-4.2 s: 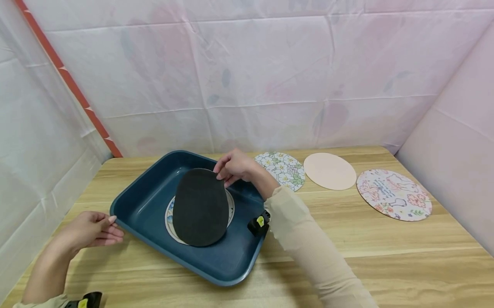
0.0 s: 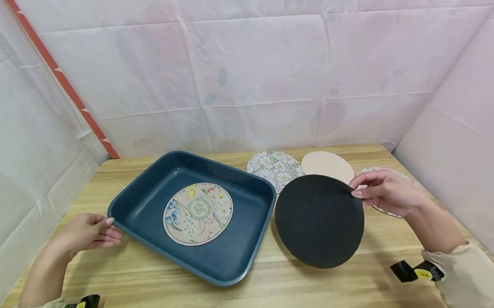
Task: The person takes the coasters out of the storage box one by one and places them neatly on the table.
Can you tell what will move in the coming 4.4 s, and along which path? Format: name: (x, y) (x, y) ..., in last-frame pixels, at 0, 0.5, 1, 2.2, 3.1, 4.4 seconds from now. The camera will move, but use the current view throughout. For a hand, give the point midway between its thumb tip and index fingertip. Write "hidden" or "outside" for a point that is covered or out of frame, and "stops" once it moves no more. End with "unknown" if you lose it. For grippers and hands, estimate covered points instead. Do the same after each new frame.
black round coaster: (320, 221) (310, 240) (306, 244) (299, 243) (299, 244) (295, 247)
right hand: (366, 194) (352, 208) (341, 213) (324, 211) (325, 210) (322, 214)

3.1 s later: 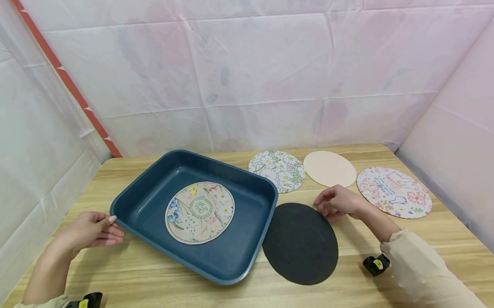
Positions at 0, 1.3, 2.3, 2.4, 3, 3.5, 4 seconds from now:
right hand: (327, 210) (324, 214) (328, 221) (329, 221) (330, 202) (317, 187) (302, 176)

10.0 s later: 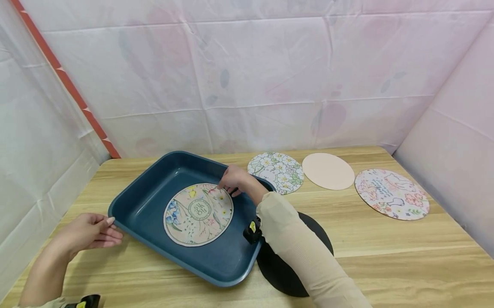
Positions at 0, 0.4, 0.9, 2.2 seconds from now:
right hand: (224, 189) (224, 189) (224, 189) (221, 179)

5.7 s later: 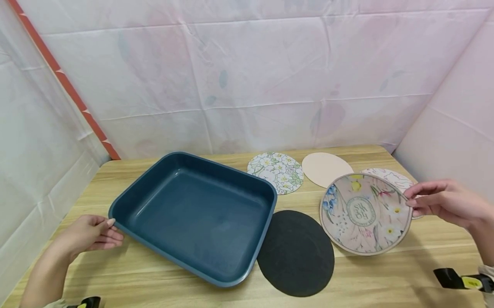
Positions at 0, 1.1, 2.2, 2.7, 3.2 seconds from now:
pink floral coaster with green emblem: (365, 214) (364, 230) (365, 234) (367, 238) hidden
right hand: (422, 202) (412, 219) (415, 222) (414, 223) unknown

